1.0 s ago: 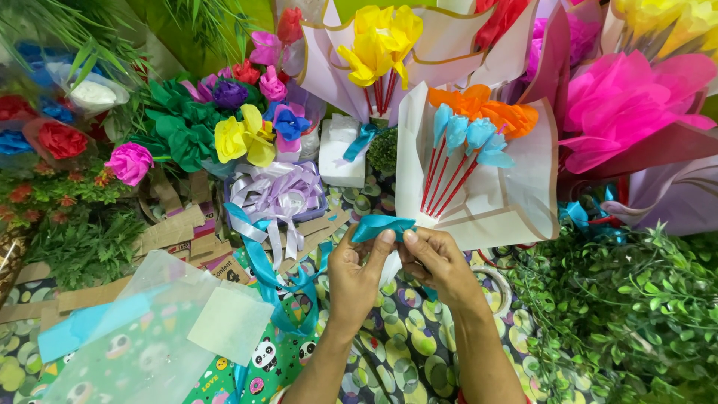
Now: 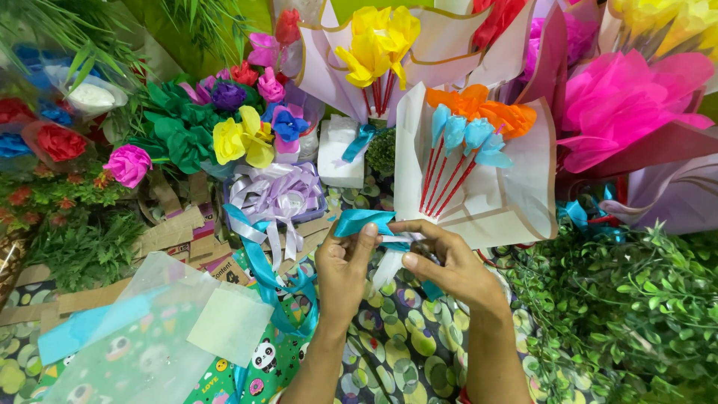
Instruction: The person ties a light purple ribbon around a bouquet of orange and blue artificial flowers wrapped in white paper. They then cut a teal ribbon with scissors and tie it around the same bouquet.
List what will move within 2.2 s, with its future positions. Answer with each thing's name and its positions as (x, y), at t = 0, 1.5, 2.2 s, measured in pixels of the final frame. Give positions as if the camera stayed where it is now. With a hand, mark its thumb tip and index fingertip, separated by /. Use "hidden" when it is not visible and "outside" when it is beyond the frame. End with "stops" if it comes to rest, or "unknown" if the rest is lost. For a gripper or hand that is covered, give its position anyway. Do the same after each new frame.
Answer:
orange and blue flower bouquet in white paper: (470, 166) (470, 166) (513, 122)
short teal ribbon piece: (367, 222) (401, 240) (379, 225)
left hand: (372, 224)/(377, 226) (398, 247)/(398, 259) (380, 231)/(382, 236)
right hand: (399, 254)/(387, 226) (426, 297)/(425, 294) (436, 214)/(441, 184)

